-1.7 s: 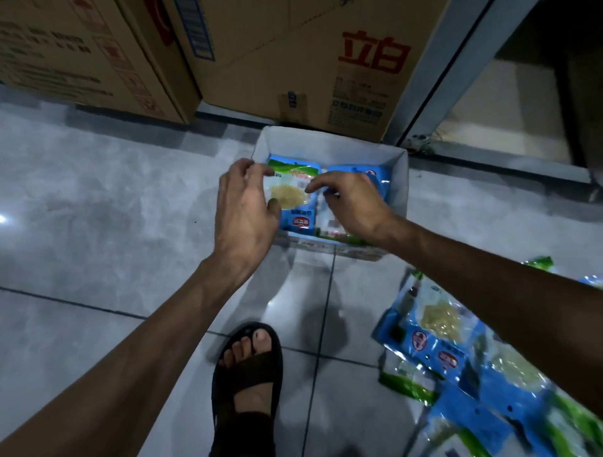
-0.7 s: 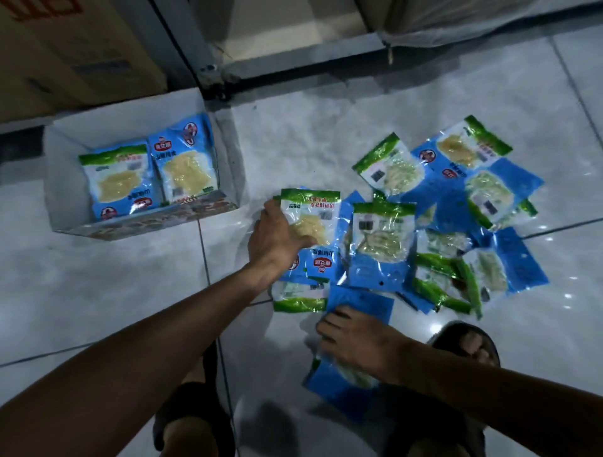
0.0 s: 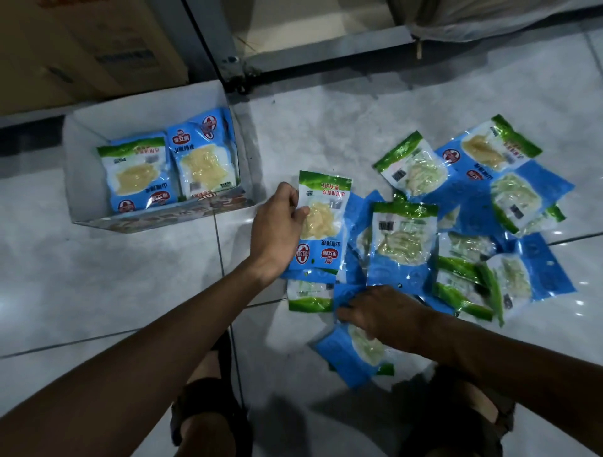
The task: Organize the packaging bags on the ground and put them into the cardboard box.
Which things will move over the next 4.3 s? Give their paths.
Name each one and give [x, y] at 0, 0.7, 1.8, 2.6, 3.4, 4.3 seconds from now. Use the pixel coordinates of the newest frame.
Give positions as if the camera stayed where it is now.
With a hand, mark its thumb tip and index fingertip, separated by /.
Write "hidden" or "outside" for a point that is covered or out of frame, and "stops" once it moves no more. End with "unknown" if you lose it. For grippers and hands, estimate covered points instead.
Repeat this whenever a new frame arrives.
blue and green snack packet: [320, 224] [338, 226] [266, 188] [24, 161] [85, 170] [110, 147]
blue and green snack packet: [358, 349] [350, 322] [271, 140] [169, 133] [197, 158] [199, 154]
left hand: [306, 203]/[295, 206] [336, 232]/[310, 199] [258, 159]/[272, 166] [47, 158]/[28, 153] [91, 167]/[75, 155] [58, 166]/[29, 147]
right hand: [357, 316]/[336, 308] [364, 306]/[344, 285] [274, 171]/[273, 127] [179, 126]/[173, 94] [209, 158]/[186, 126] [115, 143]/[130, 127]

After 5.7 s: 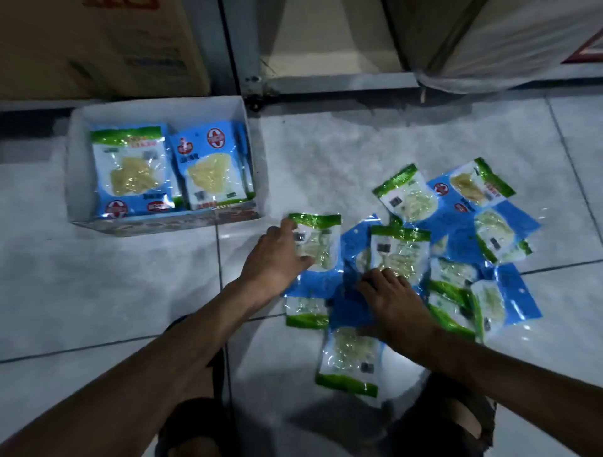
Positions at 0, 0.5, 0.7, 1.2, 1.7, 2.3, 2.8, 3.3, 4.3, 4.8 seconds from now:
blue and green snack packet: [316, 253] [312, 255] [312, 254] [319, 251] [315, 255] [296, 232] [268, 234] [216, 236] [41, 152] [50, 153]
blue and green snack packet: [351, 349] [341, 336] [366, 315] [396, 268] [395, 268] [351, 183] [290, 167] [230, 160] [174, 148] [190, 155]
blue and green snack packet: [399, 256] [399, 256] [399, 256] hidden hidden hidden [316, 232] [245, 232] [193, 199] [205, 202]
left hand: [314, 260]/[297, 227] [318, 252]/[293, 236] [308, 236]/[293, 235] [309, 222]/[303, 191] [300, 229]/[323, 229] [288, 155]/[302, 203] [267, 145]/[277, 168] [216, 150]/[218, 147] [22, 149]/outside [32, 154]/[2, 130]
right hand: [366, 347]/[364, 296] [356, 317]/[364, 306] [375, 278]/[376, 272] [391, 248]/[399, 215] [391, 241]/[397, 225] [363, 169]/[357, 167] [310, 190]/[303, 197] [247, 173]/[253, 127] [181, 155]/[183, 123] [204, 166]/[201, 128]

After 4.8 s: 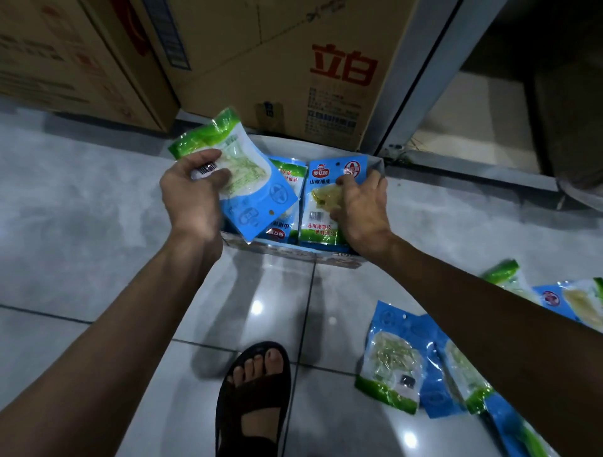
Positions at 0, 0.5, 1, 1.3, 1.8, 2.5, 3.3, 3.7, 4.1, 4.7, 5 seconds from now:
blue and green snack packet: [237, 174] [259, 175] [259, 155] [269, 193] [272, 195] stops
blue and green snack packet: [396, 358] [396, 358] [396, 358] [396, 358] [396, 358] [408, 361] [392, 318] [410, 322] [433, 329] [431, 317] [432, 318]
blue and green snack packet: [462, 369] [462, 369] [462, 369] [462, 369] [462, 369] [463, 353] [453, 348] [469, 338] [466, 337] hidden hidden
blue and green snack packet: [514, 283] [514, 283] [514, 283] [514, 283] [514, 283] [514, 283] [514, 283] [514, 283] [514, 283] [516, 295] [503, 301]
left hand: [229, 173]/[218, 150] [245, 183]/[232, 155] [217, 173]/[217, 158] [209, 194]/[221, 192] [259, 199]/[260, 191] [417, 378]/[392, 309] [392, 318]/[388, 305] [414, 312]/[406, 310] [434, 315]/[418, 302] [438, 311]/[413, 272] [429, 307]/[428, 267]
right hand: [333, 212]/[342, 179] [308, 177]/[316, 158] [293, 157]/[291, 153] [288, 199]/[280, 194] [316, 201]/[300, 183] [457, 386]/[491, 348] [445, 342]/[479, 302] [481, 308]/[489, 314] [484, 300]/[453, 301] [510, 310]/[545, 285] [501, 309]/[530, 283]

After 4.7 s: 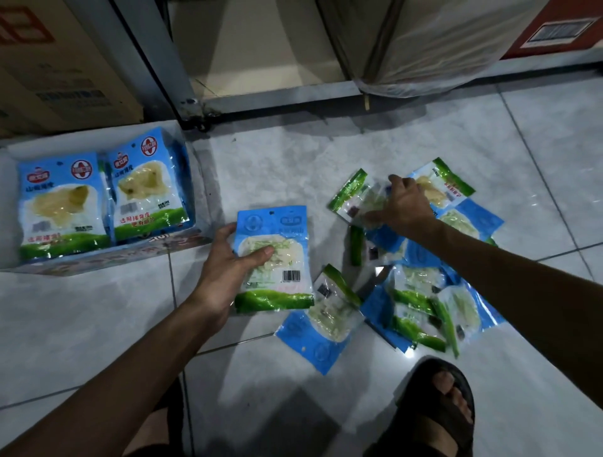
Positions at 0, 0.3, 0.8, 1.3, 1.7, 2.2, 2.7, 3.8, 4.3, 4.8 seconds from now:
blue and green snack packet: [273, 259] [266, 261] [241, 239] [155, 250] [55, 255] outside outside outside [12, 204] [16, 206]
blue and green snack packet: [367, 203] [360, 213] [281, 160] [188, 191] [91, 179] [137, 187] [105, 186] stops
left hand: [272, 252]/[248, 223] [261, 252]/[246, 214] [232, 220]/[247, 214] [164, 191]/[169, 192] [78, 189]/[72, 192] outside outside outside [36, 236]/[7, 187] [43, 228]/[32, 170]
right hand: [363, 219]/[389, 183] [357, 221]/[376, 187] [302, 163]/[306, 154] [234, 194]/[220, 175] [106, 175]/[102, 137] [144, 186]/[134, 154] [26, 177]/[64, 167] [20, 195]/[19, 173] [63, 217]/[60, 155] [118, 208]/[91, 146]

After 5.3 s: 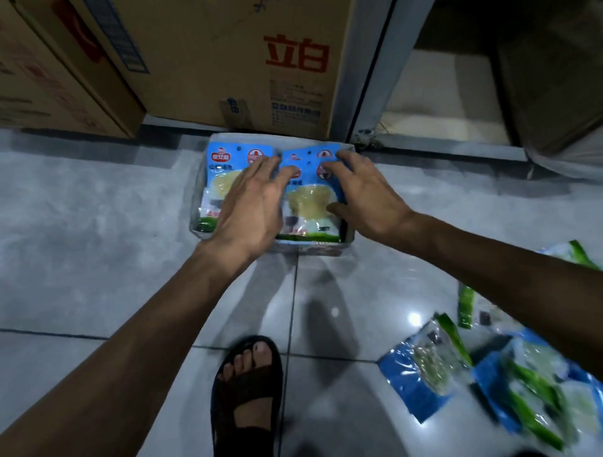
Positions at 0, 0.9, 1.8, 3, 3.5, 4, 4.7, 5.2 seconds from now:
blue and green snack packet: [231, 187] [249, 190] stops
blue and green snack packet: [426, 367] [440, 370] [459, 332] [448, 344] [454, 302] [435, 313] [420, 316] [411, 321]
blue and green snack packet: [577, 410] outside outside [556, 357] [583, 317] [521, 309] [493, 307] [482, 313]
blue and green snack packet: [490, 311] [490, 311] [490, 311] [490, 311] [490, 311] [485, 304] [475, 299] [465, 262]
left hand: [267, 204]/[292, 161] [438, 379]/[433, 324] [453, 324]/[484, 309] [485, 332]/[492, 280] [480, 265]/[474, 285] [442, 273]/[452, 260] [440, 295]/[437, 272] [426, 265]/[430, 276]
right hand: [331, 209]/[329, 163] [569, 381]/outside outside [506, 335]/[495, 319] [513, 319]/[513, 312] [497, 323]/[521, 271] [499, 290]/[495, 269] [510, 265]/[509, 257]

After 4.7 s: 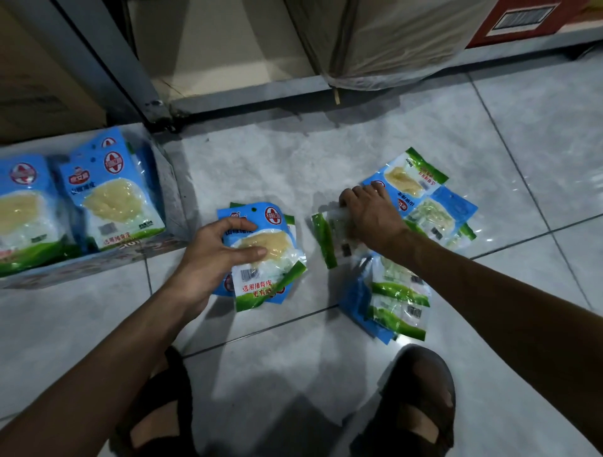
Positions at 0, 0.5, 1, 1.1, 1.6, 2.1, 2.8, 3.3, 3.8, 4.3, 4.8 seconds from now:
blue and green snack packet: [254, 278] [247, 286] [184, 266] [158, 268] outside outside outside hidden hidden hidden [27, 255]
blue and green snack packet: [264, 253] [264, 262] [219, 240] [203, 237] [58, 212] [51, 218] [61, 187] [92, 206] [99, 208] [63, 202] [42, 217]
blue and green snack packet: [344, 234] [275, 209] [234, 215] [207, 213] [55, 161] [92, 194] [52, 190] [52, 190] [52, 190] [91, 192] [112, 192]
blue and green snack packet: [399, 278] [399, 278] [399, 278] [399, 278] hidden hidden hidden hidden hidden hidden [387, 263]
left hand: [266, 250]/[260, 229] [243, 226]/[258, 234] [221, 223]/[219, 219] [201, 218]/[198, 214] outside outside outside outside [35, 245]/outside [62, 222]/[24, 156] [276, 239]/[275, 211]
right hand: [351, 220]/[344, 201] [304, 199]/[297, 193] [265, 212]/[253, 186] [223, 224]/[225, 179] [96, 157]/[79, 113] [128, 211]/[103, 162] outside [27, 252]/outside [56, 238]/[5, 178] [113, 193]/[96, 163] [381, 262]/[399, 244]

